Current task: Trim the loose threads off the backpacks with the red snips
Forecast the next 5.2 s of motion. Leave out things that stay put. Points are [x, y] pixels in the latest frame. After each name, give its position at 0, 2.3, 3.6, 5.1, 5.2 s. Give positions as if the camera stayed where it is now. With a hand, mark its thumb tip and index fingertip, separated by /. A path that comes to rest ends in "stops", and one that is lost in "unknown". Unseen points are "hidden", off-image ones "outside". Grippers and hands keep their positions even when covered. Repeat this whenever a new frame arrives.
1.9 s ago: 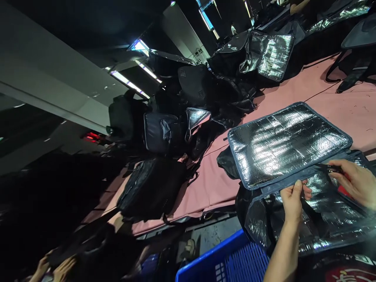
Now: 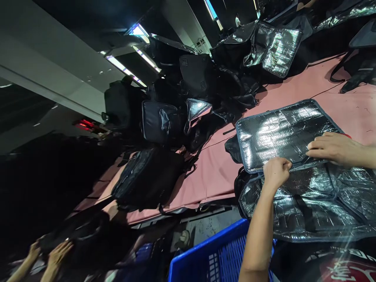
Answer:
red thread snips: [326, 144] hidden [315, 154] [346, 140] [346, 137]
left hand: [285, 167]/[291, 170] [288, 165]/[290, 168] [289, 175]/[293, 174] [286, 161]/[290, 166] [287, 162]/[291, 166]

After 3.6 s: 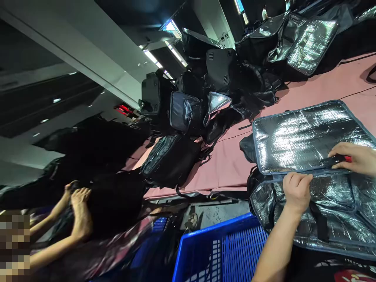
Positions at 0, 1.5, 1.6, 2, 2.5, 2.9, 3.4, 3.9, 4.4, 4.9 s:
red thread snips: [340, 160] outside outside [361, 144] [359, 160] [353, 159] [356, 158] outside [353, 157] [348, 157]
black backpack with silver foil lining: [316, 167] [328, 166] [328, 166] [327, 166] [325, 163] stops
left hand: [306, 177]/[311, 177] [306, 163]/[310, 168] [307, 163]/[310, 168] [306, 163]/[309, 169] [306, 159]/[309, 165] [322, 170]/[319, 170] [317, 166]/[317, 164] [311, 161]/[313, 165] [309, 162]/[313, 165] [302, 165]/[304, 165]
right hand: [332, 162]/[328, 156] [345, 158]/[332, 161] [340, 159]/[332, 160] [328, 161]/[324, 162] [351, 161]/[341, 159] [348, 161]/[336, 160] [351, 161]/[340, 160] [352, 154]/[338, 156] [339, 160]/[333, 154] [336, 160]/[332, 162]

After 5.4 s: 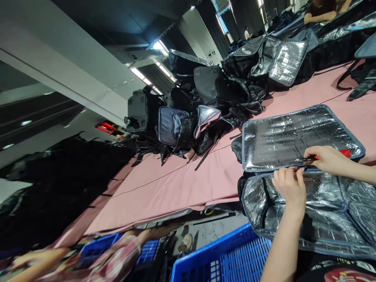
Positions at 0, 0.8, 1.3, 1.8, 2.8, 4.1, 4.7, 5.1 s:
red thread snips: [322, 157] [321, 157] [328, 155] [333, 153] [344, 151] [328, 152] [321, 149] [311, 156]
left hand: [298, 167]/[295, 170] [297, 165]/[297, 171] [303, 168]/[301, 175] [302, 165]/[300, 174] [304, 169]/[301, 177] [272, 161]/[253, 156] [273, 162]/[254, 157] [266, 163]/[253, 160]
right hand: [306, 160]/[307, 162] [309, 161]/[308, 162] [311, 159]/[310, 153] unknown

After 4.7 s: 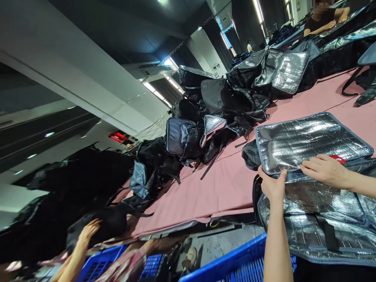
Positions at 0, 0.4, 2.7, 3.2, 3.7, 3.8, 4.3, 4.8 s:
red thread snips: [334, 159] [324, 166] hidden hidden [370, 210] stops
black backpack with silver foil lining: [318, 168] [318, 168] [323, 197] stops
left hand: [283, 172]/[262, 167] [275, 173]/[261, 170] [282, 219]/[262, 209] stops
right hand: [308, 167]/[304, 169] [320, 167]/[315, 165] unknown

